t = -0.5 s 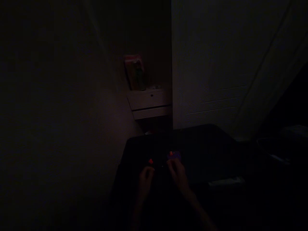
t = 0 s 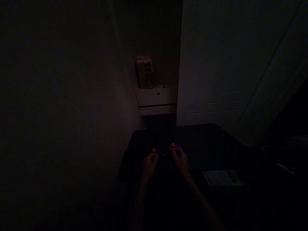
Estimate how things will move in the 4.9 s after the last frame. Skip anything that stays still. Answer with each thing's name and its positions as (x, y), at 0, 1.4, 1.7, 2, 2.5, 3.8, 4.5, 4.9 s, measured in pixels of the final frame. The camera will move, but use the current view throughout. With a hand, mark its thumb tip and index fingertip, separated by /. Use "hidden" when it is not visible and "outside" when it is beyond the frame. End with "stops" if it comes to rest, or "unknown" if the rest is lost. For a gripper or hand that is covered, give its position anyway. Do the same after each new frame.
thin string with small beads: (165, 155) (163, 153) (164, 152) (165, 151) stops
left hand: (157, 154)/(158, 156) (156, 147)/(157, 148) (158, 148)/(159, 149) (161, 149)/(162, 150) (164, 150)/(164, 151) stops
right hand: (172, 147)/(172, 150) (169, 148)/(167, 149) (168, 150)/(167, 151) stops

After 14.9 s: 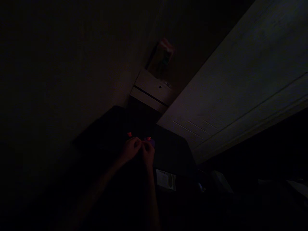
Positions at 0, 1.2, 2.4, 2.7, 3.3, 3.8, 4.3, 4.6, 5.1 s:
right hand: (142, 144)/(140, 143) (144, 143)/(141, 142) (146, 144)/(143, 142) stops

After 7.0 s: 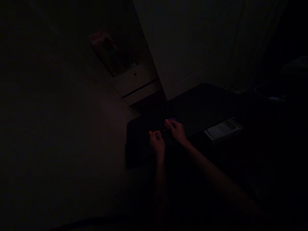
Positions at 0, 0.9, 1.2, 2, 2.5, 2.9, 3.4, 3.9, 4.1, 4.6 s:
right hand: (167, 121)/(166, 126) (166, 125)/(166, 126) (166, 126)/(165, 124) (164, 127)/(164, 128) (164, 126)/(164, 130) (163, 127)/(164, 129) (162, 128)/(163, 130) (163, 133)/(159, 132) (162, 134)/(160, 134) (163, 130)/(159, 129)

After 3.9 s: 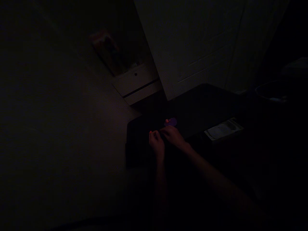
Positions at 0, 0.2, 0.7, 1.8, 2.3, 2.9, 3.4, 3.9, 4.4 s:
right hand: (163, 133)/(159, 132) (162, 134)/(160, 135) (163, 130)/(159, 129) (161, 133)/(160, 134) (162, 131)/(162, 133) (167, 122)/(166, 126) (164, 125)/(165, 128) (163, 128)/(162, 129) (162, 129)/(162, 131)

